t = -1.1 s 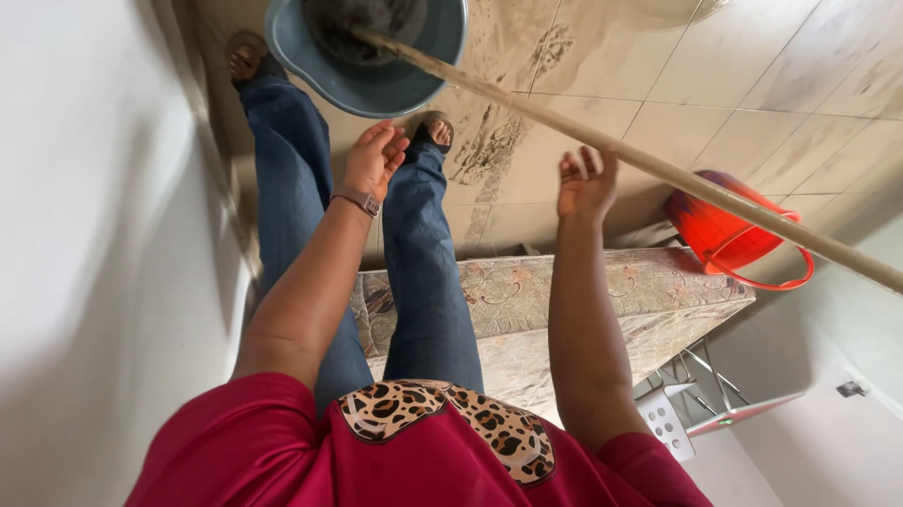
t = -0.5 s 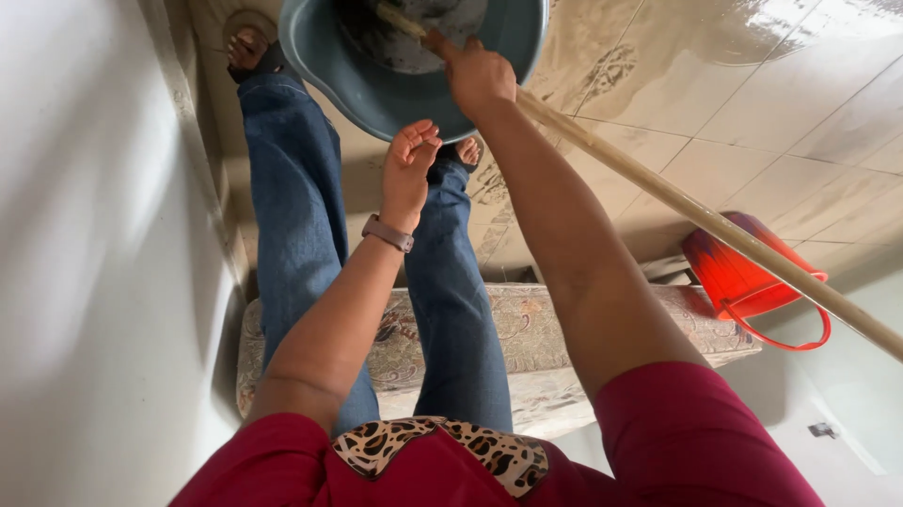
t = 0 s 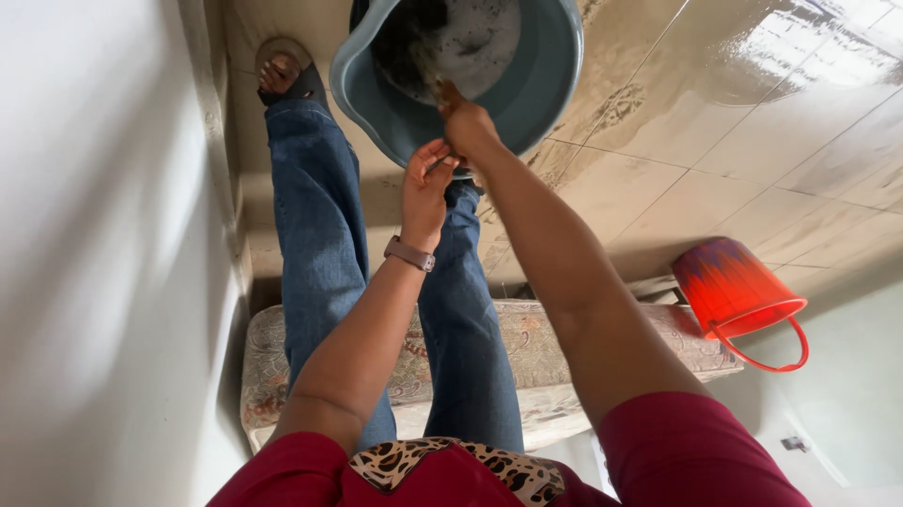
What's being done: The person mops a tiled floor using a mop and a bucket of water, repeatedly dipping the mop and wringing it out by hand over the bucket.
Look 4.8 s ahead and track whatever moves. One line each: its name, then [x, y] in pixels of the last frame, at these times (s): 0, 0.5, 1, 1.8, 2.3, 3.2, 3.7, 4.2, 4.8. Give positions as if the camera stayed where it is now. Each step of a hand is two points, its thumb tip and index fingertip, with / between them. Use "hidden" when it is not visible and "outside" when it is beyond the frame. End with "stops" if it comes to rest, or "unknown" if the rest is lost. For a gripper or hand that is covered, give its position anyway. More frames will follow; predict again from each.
string mop with wooden handle: [437, 77] [475, 208] [473, 237] [466, 208] [459, 217] [479, 205] [488, 209] [502, 218] [512, 169]
left hand: [448, 160]/[445, 143] [432, 136]/[429, 126] [436, 145]/[473, 168] [417, 139]/[470, 138] [453, 155]/[483, 156] [472, 159]/[498, 160] [491, 157]/[444, 135] [486, 191]/[516, 181] [512, 190]/[517, 151]
right hand: [445, 108]/[443, 81] [477, 220]/[484, 183] [517, 204]/[484, 198] [479, 107]/[490, 72] [480, 123]/[499, 86] [457, 63]/[484, 18] [451, 103]/[450, 78] [571, 52]/outside [515, 56]/[522, 46]

